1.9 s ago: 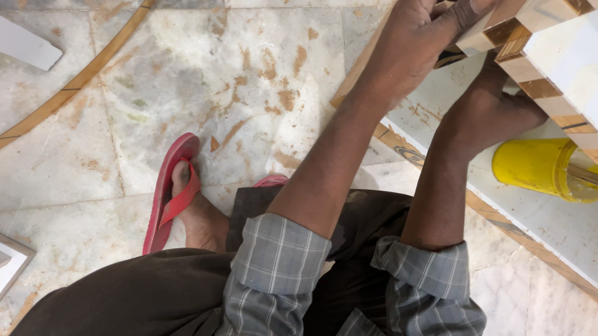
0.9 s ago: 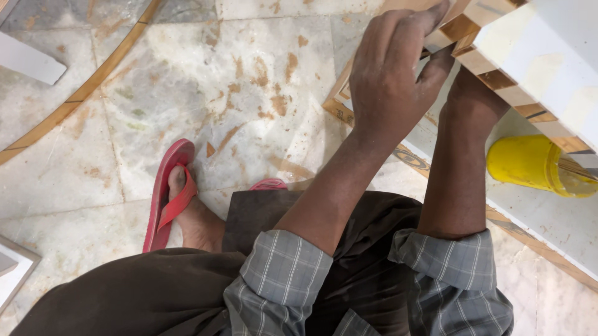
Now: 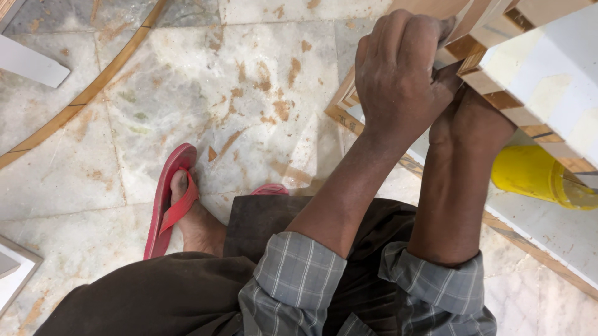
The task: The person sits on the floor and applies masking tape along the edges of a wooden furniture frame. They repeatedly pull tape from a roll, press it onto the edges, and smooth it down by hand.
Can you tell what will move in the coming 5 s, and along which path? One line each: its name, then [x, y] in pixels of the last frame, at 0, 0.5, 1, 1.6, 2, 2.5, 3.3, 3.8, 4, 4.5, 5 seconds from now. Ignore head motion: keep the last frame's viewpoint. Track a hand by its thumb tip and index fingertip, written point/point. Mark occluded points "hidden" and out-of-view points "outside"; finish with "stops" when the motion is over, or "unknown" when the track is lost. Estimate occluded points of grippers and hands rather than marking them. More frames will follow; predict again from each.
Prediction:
roll of cream masking tape: hidden hidden [437, 75] [423, 176] [448, 153] [450, 102] hidden hidden hidden hidden [425, 100]
left hand: [482, 51]/[444, 36] [477, 62]/[458, 33] [441, 70]/[449, 44] [428, 161]/[422, 141] [422, 129]/[414, 123] [394, 68]/[393, 67] [403, 43]/[408, 41] [428, 37]/[417, 46] [421, 63]/[416, 55] [440, 77]/[431, 64] [445, 68]/[425, 45]
right hand: [501, 53]/[496, 40] [490, 46]/[466, 30] [487, 37]/[479, 32] [407, 186]/[433, 152] [418, 167]/[477, 123] [412, 120]/[448, 95] [438, 93]/[451, 88] [461, 70]/[479, 50] [461, 66]/[478, 48] [451, 72]/[466, 57] [444, 72]/[442, 64]

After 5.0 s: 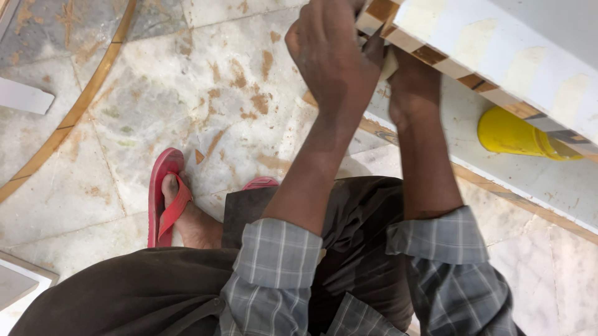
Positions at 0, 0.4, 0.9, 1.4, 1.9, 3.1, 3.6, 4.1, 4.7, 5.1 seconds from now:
roll of cream masking tape: [389, 63] [373, 57] [355, 71] [347, 89] [371, 100] hidden hidden hidden outside hidden
left hand: [385, 22]/[354, 1] [300, 35]/[351, 6] [295, 36]/[328, 17] [328, 66]/[342, 55] [300, 17]/[298, 6] unknown
right hand: [399, 30]/[400, 24] [396, 19]/[394, 15] [371, 37]/[374, 33] [358, 57]/[363, 44] [384, 94]/[390, 76] [360, 100]/[374, 75] unknown

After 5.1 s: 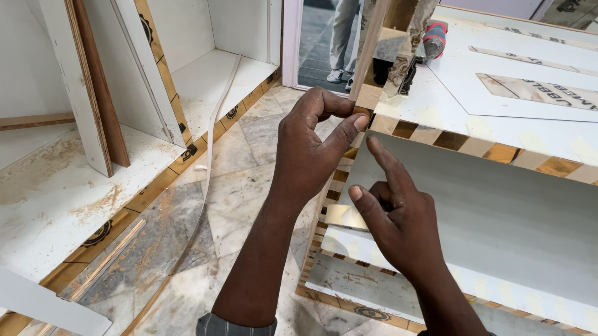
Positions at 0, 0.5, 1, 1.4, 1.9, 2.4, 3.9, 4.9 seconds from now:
roll of cream masking tape: [348, 217] [352, 210] [367, 206] [363, 234] [360, 235] [359, 238] [472, 211] [458, 188]
left hand: [365, 118]/[349, 112] [367, 123]/[352, 116] [363, 122]/[350, 119] [368, 123]/[348, 114] [362, 136]/[354, 107] [372, 129]/[357, 109] outside outside
right hand: [351, 192]/[374, 140] [360, 183]/[374, 137] [376, 182]/[381, 144] [371, 208]/[380, 173] [367, 210]/[375, 175] [366, 214]/[374, 177] [478, 172]/[525, 112] [458, 153]/[488, 104]

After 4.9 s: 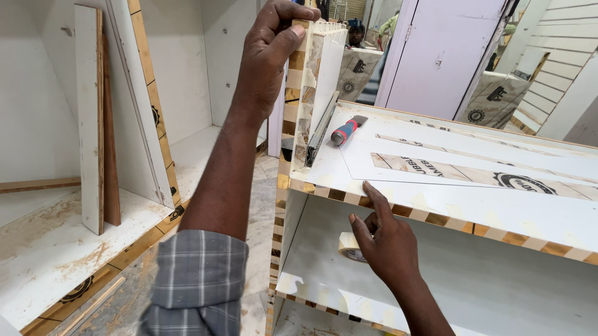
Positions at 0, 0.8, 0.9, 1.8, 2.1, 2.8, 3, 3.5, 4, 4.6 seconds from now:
roll of cream masking tape: [354, 247] [353, 244] [353, 243] [342, 212] [327, 204] [286, 127] [287, 122] [287, 120] [296, 131] [302, 131]
left hand: [297, 32]/[306, 13] [296, 34]/[300, 7] [296, 33]/[298, 4] [306, 153]/[305, 131] [325, 179]/[320, 172] [307, 6]/[299, 9] [310, 9]/[304, 14] [308, 22]/[302, 9] [313, 17]/[304, 28] [314, 19]/[301, 32]
right hand: [353, 220]/[370, 184] [351, 218]/[368, 179] [352, 218]/[368, 178] [356, 209]/[383, 167] [325, 208]/[361, 162] [281, 124]/[282, 111] [284, 121]/[287, 105] [285, 120]/[287, 106] [311, 90]/[304, 88] [308, 78]/[297, 89]

